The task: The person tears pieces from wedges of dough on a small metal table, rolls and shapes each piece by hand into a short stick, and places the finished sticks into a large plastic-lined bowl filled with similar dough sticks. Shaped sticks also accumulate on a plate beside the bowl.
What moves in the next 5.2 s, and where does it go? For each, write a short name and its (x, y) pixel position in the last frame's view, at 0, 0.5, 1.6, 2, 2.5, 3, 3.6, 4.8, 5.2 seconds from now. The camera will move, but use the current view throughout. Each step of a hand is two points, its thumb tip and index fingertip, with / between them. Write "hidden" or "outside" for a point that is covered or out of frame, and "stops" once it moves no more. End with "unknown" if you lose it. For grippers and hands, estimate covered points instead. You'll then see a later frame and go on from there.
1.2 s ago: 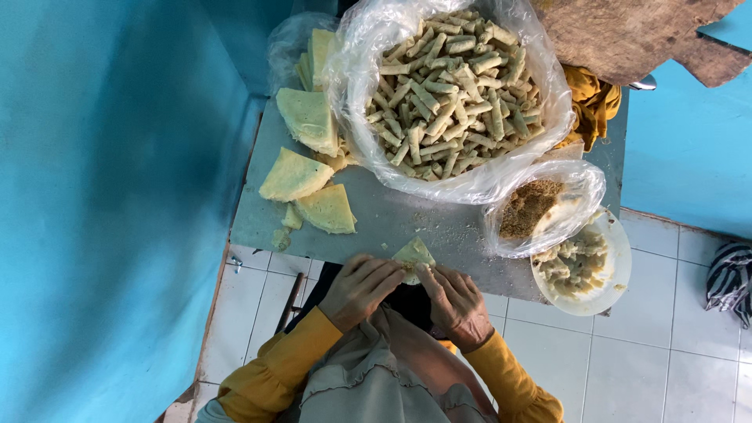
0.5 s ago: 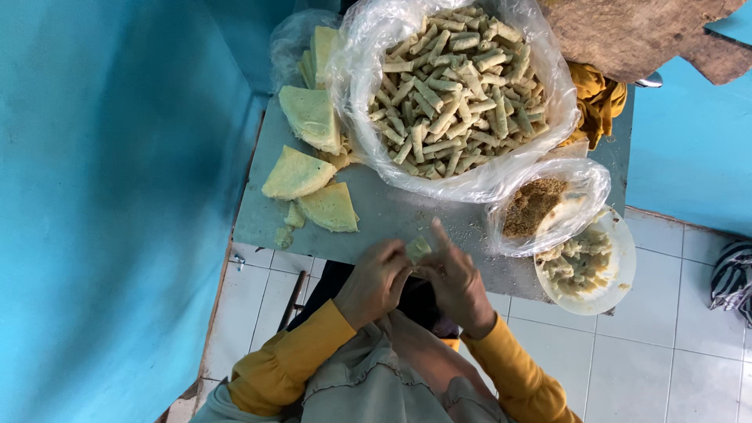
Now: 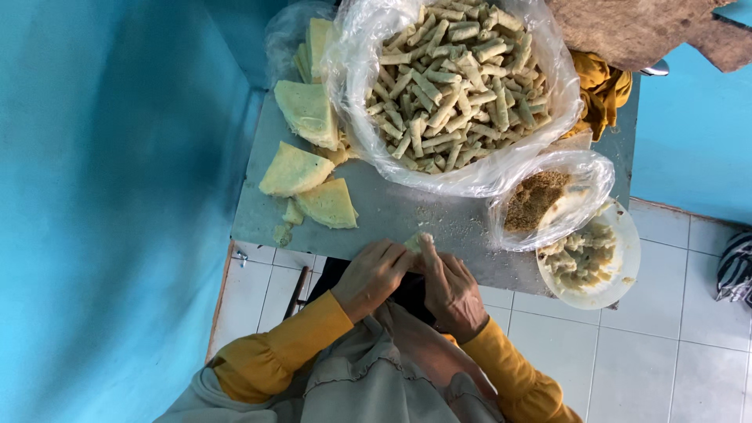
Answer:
triangular dough wrapper (first piece): (416, 246) (416, 243) (417, 243) (421, 218) (486, 136) stops
triangular dough wrapper (second piece): hidden hidden hidden hidden (311, 206) (396, 213) (414, 262) (407, 264) (404, 259)
left hand: (403, 269)/(408, 259) (401, 264)/(406, 256) (422, 250)/(413, 212) (378, 264)/(381, 247) (358, 263)/(360, 252) (335, 246)/(328, 225) (394, 278)/(398, 271) (388, 280)/(391, 274) (386, 276)/(389, 269)
right hand: (420, 273)/(431, 233) (426, 268)/(431, 234) (431, 260)/(432, 222) (440, 217)/(443, 180) (322, 205)/(313, 156) (423, 230)/(421, 209) (438, 258)/(413, 242) (415, 245)/(407, 236) (427, 257)/(406, 236)

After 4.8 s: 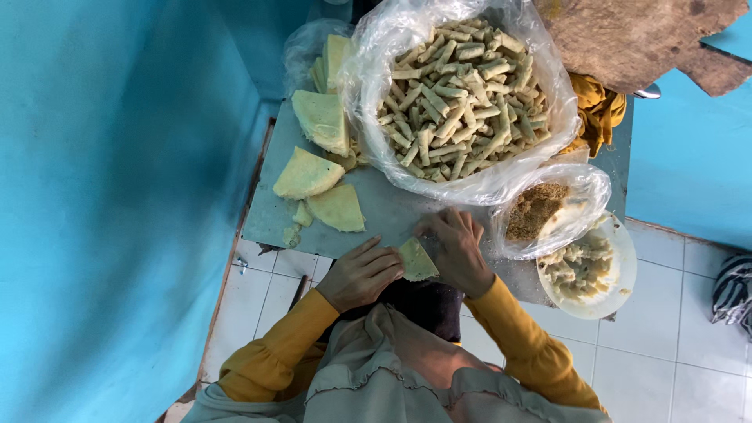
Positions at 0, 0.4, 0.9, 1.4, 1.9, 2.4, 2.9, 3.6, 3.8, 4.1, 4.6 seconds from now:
right hand: (424, 244)/(416, 234) (435, 255)/(416, 233) (436, 267)/(412, 249) (531, 202)/(529, 193) (505, 217)/(513, 207) (426, 279)/(418, 259) (430, 290)/(420, 266) (416, 275)/(421, 243) (419, 265)/(426, 221) (415, 279)/(418, 246) (420, 269)/(423, 233)

